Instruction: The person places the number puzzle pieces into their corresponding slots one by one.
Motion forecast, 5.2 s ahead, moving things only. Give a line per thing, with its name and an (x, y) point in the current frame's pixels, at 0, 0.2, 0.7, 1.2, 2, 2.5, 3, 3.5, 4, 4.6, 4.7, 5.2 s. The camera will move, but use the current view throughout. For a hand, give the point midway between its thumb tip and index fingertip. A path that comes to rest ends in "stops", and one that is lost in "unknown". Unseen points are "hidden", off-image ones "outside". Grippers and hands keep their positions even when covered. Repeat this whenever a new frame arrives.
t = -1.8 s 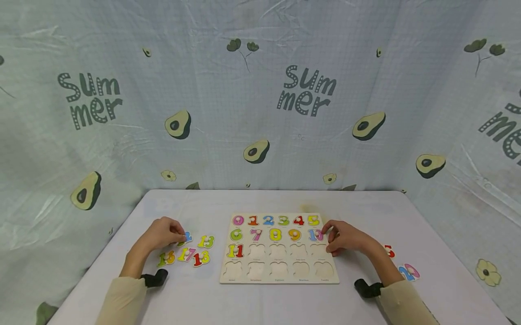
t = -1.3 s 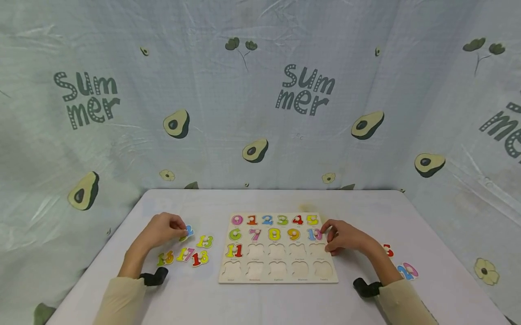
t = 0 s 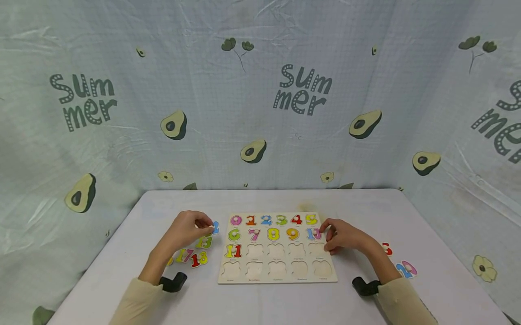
green and blue number 12 piece: (212, 228) (216, 230) (228, 235) (242, 239) (254, 249) stops
left hand: (210, 229) (214, 230) (225, 235) (239, 240) (252, 248) (253, 251) (254, 252) (255, 251) (255, 252) (232, 235) (225, 233) (200, 230)

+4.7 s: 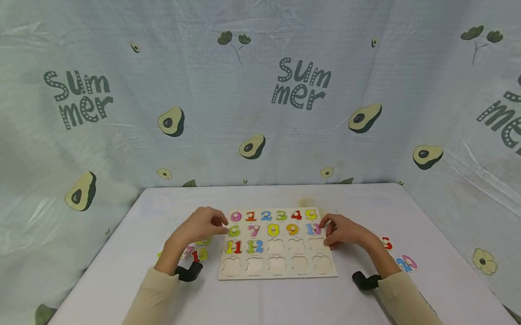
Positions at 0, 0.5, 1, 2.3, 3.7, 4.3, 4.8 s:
yellow and green number 13 piece: (204, 241) (204, 241) (204, 241) (204, 239) (228, 232) (240, 236) (252, 240)
left hand: (224, 229) (200, 227) (201, 238) (203, 238) (226, 232) (238, 236) (250, 240)

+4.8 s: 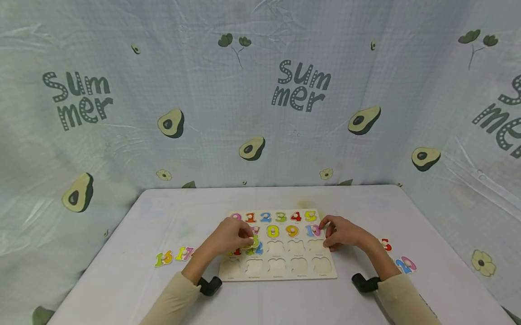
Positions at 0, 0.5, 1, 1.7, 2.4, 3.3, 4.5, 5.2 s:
yellow and green number 13 piece: (252, 242) (264, 245) (276, 247) stops
left hand: (250, 241) (263, 243) (274, 246) (275, 249) (277, 243) (225, 221) (228, 236) (227, 237)

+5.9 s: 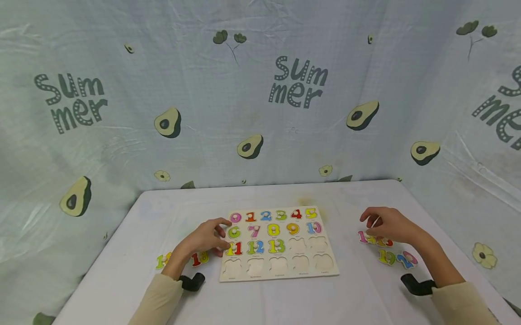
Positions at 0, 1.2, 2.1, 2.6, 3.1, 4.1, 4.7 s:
pink and yellow number 14 piece: (367, 237) (367, 237) (363, 232) (348, 229) (334, 228) (305, 234) (297, 243)
right hand: (359, 229) (360, 238) (357, 232) (341, 230) (327, 229) (299, 234) (292, 242)

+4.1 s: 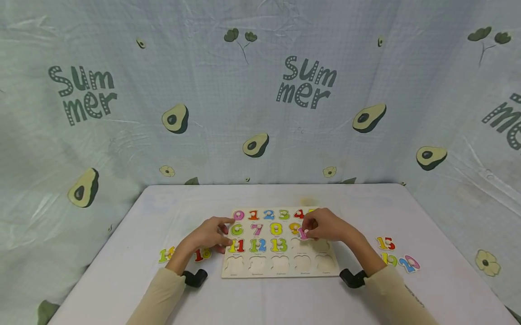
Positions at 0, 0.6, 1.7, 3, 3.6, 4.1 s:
pink and yellow number 14 piece: (308, 234) (299, 243) stops
right hand: (301, 234) (294, 242) (294, 246) (345, 219) (384, 235) (387, 243)

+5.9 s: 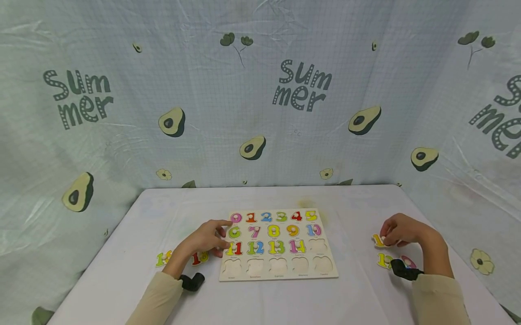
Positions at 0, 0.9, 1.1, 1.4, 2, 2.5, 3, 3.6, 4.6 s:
orange and red number 15 piece: (381, 241) (360, 234) (352, 234) (340, 236) (327, 241) (321, 244) stops
right hand: (379, 239) (355, 235) (348, 235) (336, 236) (324, 241) (318, 244) (317, 247) stops

